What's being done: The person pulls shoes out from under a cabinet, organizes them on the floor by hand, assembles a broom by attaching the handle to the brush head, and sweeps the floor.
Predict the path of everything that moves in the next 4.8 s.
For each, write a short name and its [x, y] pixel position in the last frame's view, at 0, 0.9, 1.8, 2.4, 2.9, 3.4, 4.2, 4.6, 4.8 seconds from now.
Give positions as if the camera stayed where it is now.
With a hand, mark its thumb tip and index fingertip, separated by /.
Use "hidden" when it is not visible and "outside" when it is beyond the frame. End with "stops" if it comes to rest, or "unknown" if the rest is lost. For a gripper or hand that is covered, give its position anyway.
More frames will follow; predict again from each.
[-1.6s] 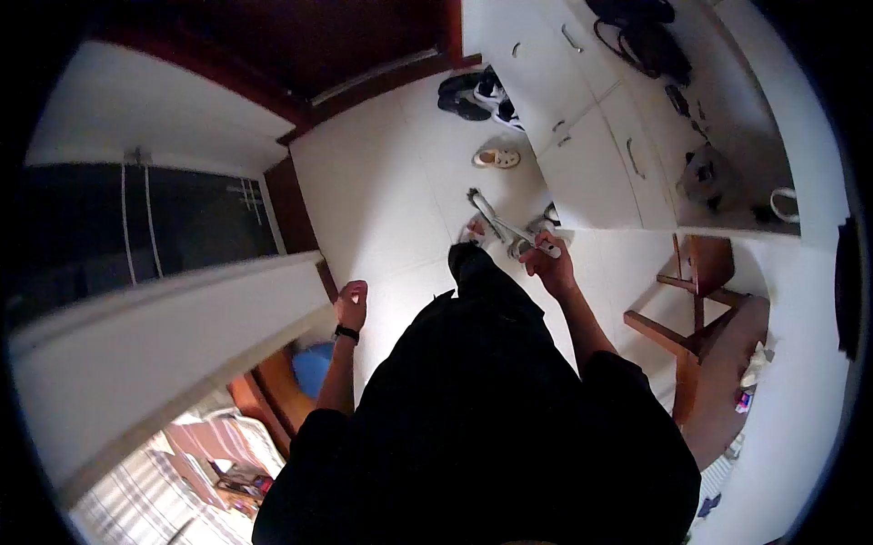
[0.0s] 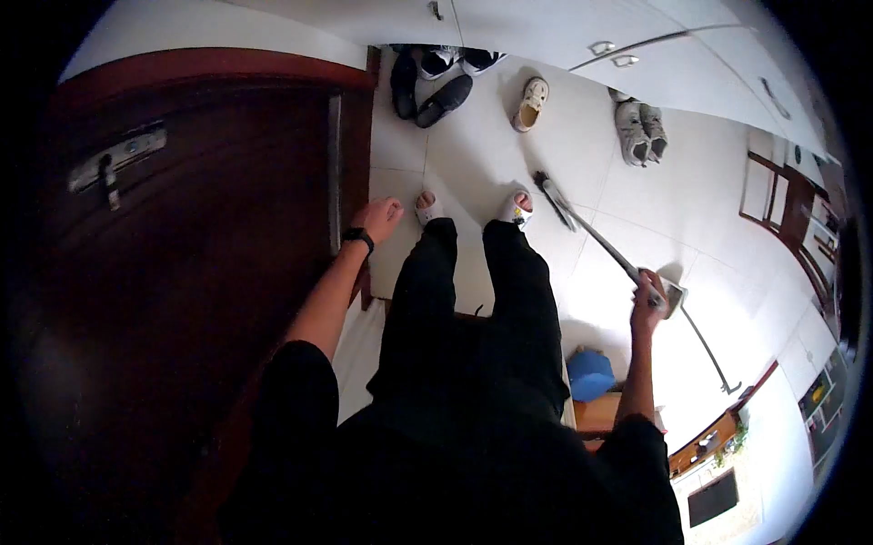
broom with metal handle: [600, 241] [579, 207] [591, 250] [559, 256] [520, 187] [540, 159] [543, 171] [531, 168] [524, 165]
pair of black leather shoes: [424, 93] [423, 105] [398, 239] [402, 242] [402, 242] hidden hidden hidden hidden
pair of black and white sneakers: [458, 61] [458, 61] [458, 61] [458, 61] [458, 61] [462, 65] [465, 74] [402, 146] [383, 170]
left hand: [400, 208]/[397, 204] [419, 119]/[415, 117] [397, 269]/[395, 267] [421, 250]/[420, 244] [455, 141]/[452, 130] [474, 77]/[475, 61] [447, 95]/[451, 83] [382, 179]/[375, 170] [369, 207]/[366, 200]
right hand: [645, 274]/[640, 270] [697, 236]/[681, 240] [658, 279]/[655, 269] [618, 280]/[611, 289] [576, 206]/[571, 219] [575, 198]/[582, 182] [575, 206]/[581, 188] [567, 189]/[568, 170] [562, 182]/[562, 163]

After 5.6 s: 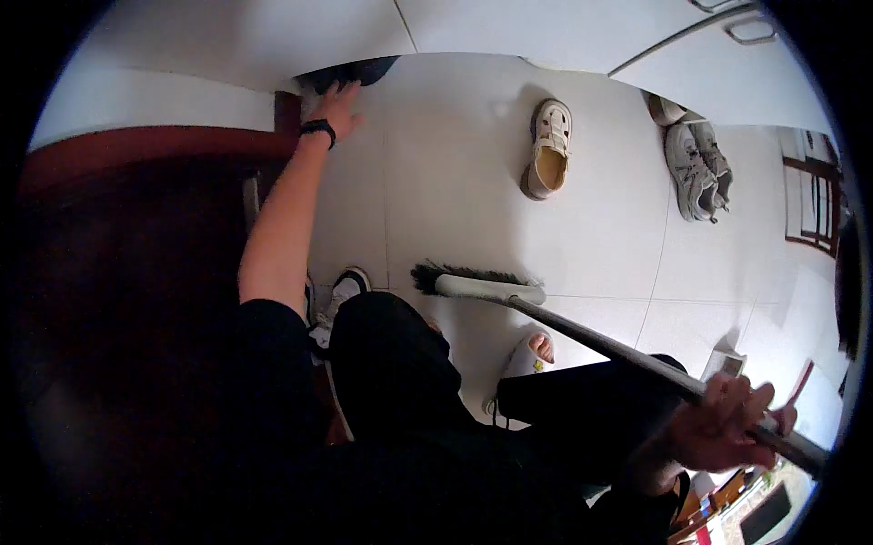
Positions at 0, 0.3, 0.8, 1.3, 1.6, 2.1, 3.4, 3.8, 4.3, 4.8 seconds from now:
broom with metal handle: [611, 347] [607, 360] [614, 346] [634, 337] [677, 357] [721, 392] [715, 343] [702, 367] [662, 373] [662, 370]
pair of dark cloth slip-on shoes: [351, 72] [361, 73] [383, 87] [388, 194] [371, 197] [534, 257] [630, 330] stops
beige cutout sandal shoe: [548, 149] [548, 149] [548, 149] [548, 149] [548, 149] [548, 149] [574, 149] [655, 243] stops
cream foam clog: hidden hidden [543, 57] [543, 57] [543, 57] [543, 57] [543, 57] [543, 57] [565, 63] [598, 188]
left hand: [354, 104]/[351, 70] [362, 80]/[358, 50] [384, 130]/[377, 127] [379, 215]/[370, 212] [362, 219]/[352, 209] [525, 282]/[526, 271] [557, 139]/[564, 127] [626, 167]/[640, 157] [591, 64]/[583, 42] [571, 52]/[560, 26]
right hand: [768, 475]/[773, 443] [757, 492]/[753, 467] [772, 468]/[763, 439] [790, 445]/[792, 408] [803, 449]/[816, 390] unknown

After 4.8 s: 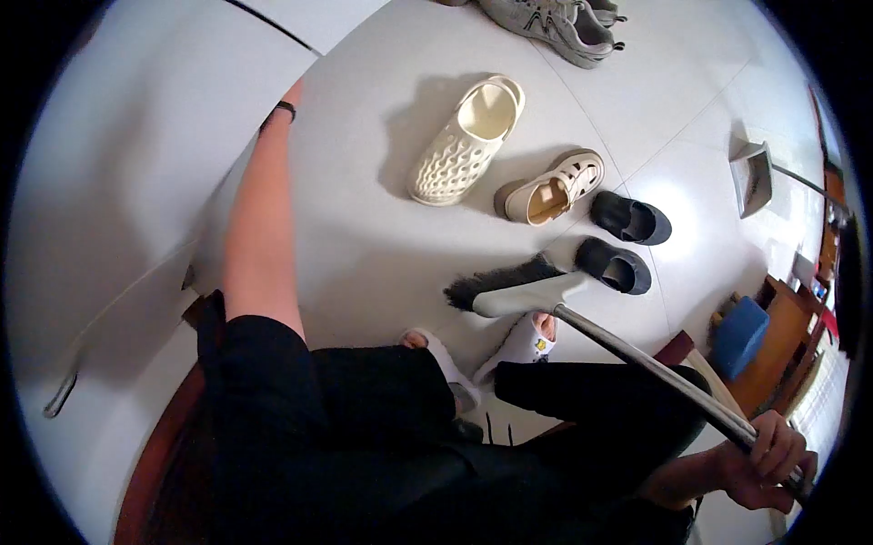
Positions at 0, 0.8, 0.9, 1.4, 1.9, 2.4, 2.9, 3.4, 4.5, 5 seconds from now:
broom with metal handle: [648, 364] [644, 364] [647, 371] [703, 404] [741, 463] [603, 484] [320, 295] [298, 310] [607, 289] [310, 317]
cream foam clog: hidden [340, 54] [380, 46] [530, 137] [634, 198] stops
left hand: [304, 54]/[274, 43] [345, 69]/[316, 49] [373, 91]/[350, 54] [518, 188]/[505, 141] [655, 258]/[653, 228] [497, 353]/[490, 345] [274, 296]/[271, 284] [265, 269]/[261, 263] [527, 225]/[528, 213] [260, 280]/[260, 266]

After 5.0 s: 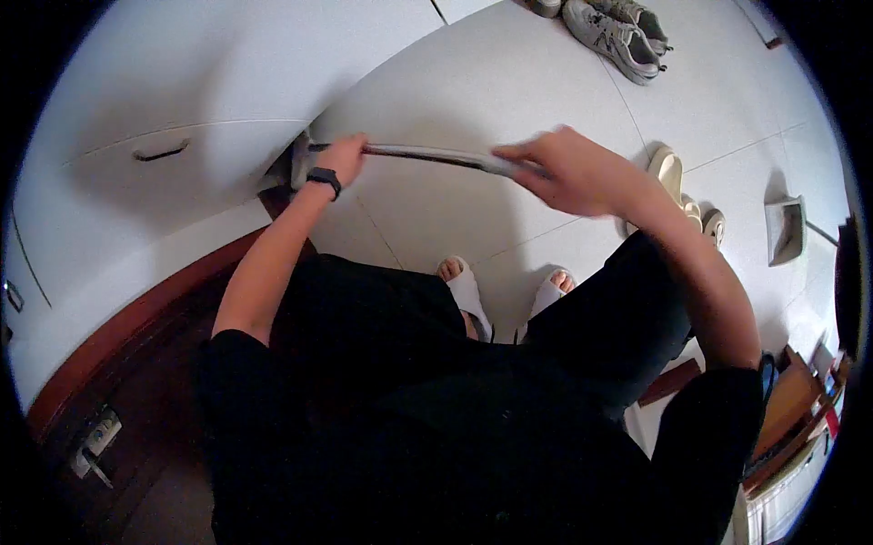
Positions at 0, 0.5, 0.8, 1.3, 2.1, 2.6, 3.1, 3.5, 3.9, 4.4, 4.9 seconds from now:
broom with metal handle: [402, 151] [417, 124] [505, 133] [479, 87] [584, 121] [521, 139] [588, 93] [672, 184] [573, 195] [512, 147] [452, 89]
blue loafer: hidden hidden [484, 21] [552, 14] [590, 26] [644, 93] [644, 93] [641, 133] [635, 144] stops
beige cutout sandal shoe: [543, 7] [543, 7] [543, 7] [543, 7] [543, 7] [543, 7] [562, 19] [611, 87] [630, 94] stops
gray running shoe: [610, 41] [610, 41] [610, 41] [610, 41] [610, 41] [610, 41] [610, 41] [682, 107] [709, 148] stops
left hand: [361, 147]/[364, 139] [388, 111]/[385, 97] [464, 115]/[472, 98] [495, 107]/[452, 78] [574, 166]/[571, 116] [520, 153]/[529, 126] [594, 123]/[596, 97] [669, 214]/[678, 197] [582, 229]/[597, 217] [522, 152]/[513, 143] [458, 101]/[465, 93]
right hand: [521, 168]/[501, 149] [508, 176]/[496, 151] [609, 265]/[602, 221] [583, 155]/[569, 127] [622, 291]/[627, 251] [618, 272]/[611, 230] [653, 219]/[646, 189] [694, 349]/[697, 312] [692, 389]/[687, 332] [567, 287]/[559, 240] [732, 203]/[719, 184]

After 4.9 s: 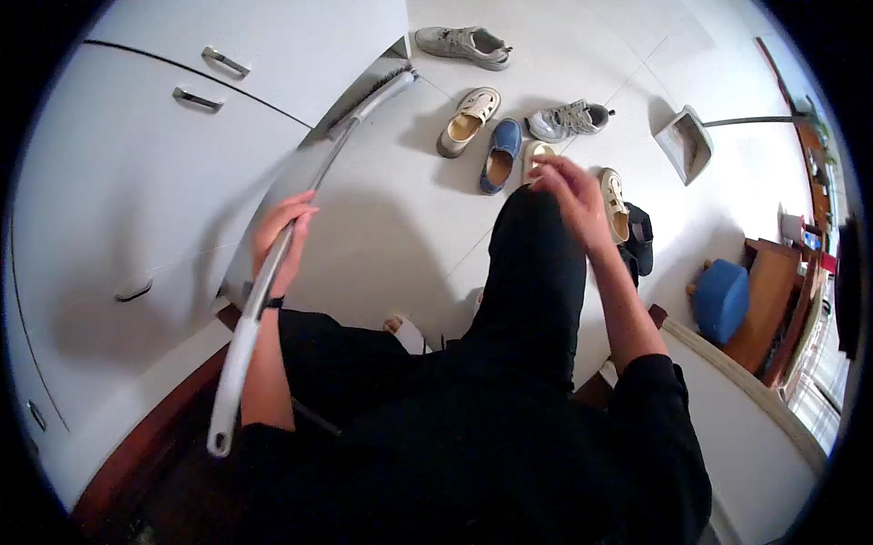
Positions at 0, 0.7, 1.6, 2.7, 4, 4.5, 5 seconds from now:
broom with metal handle: [303, 204] [327, 206] [326, 198] [330, 200] [337, 192] [331, 197] [330, 200]
beige cutout sandal shoe: [614, 206] [614, 206] [614, 206] [634, 261] [591, 342] [589, 351] [591, 333]
beige cutout sandal shoe: [469, 121] [470, 121] [596, 315] [578, 321] [568, 334] [566, 361] [574, 352]
left hand: [308, 211]/[312, 203] [301, 238]/[308, 225] [293, 222]/[301, 212] [304, 225]/[309, 216] [313, 222]/[316, 216] [311, 220]/[316, 215] [318, 217]/[323, 219]
right hand: [545, 167]/[533, 159] [447, 155]/[446, 149] [597, 340]/[599, 337] [641, 295]/[641, 290] [572, 351]/[575, 359] [580, 360]/[582, 363] [601, 304]/[602, 298]

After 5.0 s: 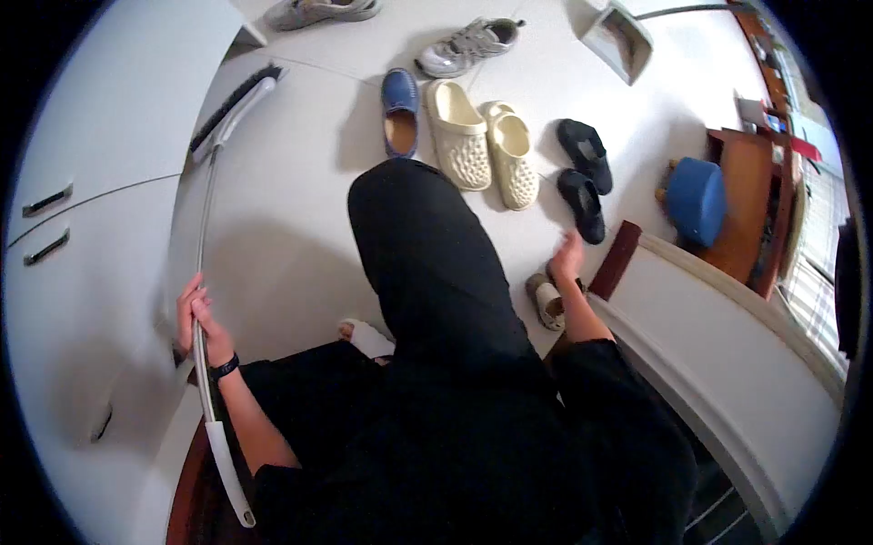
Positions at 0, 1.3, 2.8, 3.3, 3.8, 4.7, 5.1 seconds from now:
broom with metal handle: [201, 266] [188, 264] [178, 310] [191, 297] [208, 272] [327, 335] [319, 323]
blue loafer: hidden hidden hidden hidden [184, 350] [326, 114] [343, 124]
left hand: [195, 294]/[203, 288] [278, 479]/[282, 474] [223, 356]/[215, 352] [190, 349]/[182, 353] [204, 358]/[203, 358] [328, 150]/[332, 144] [340, 227]/[348, 203]

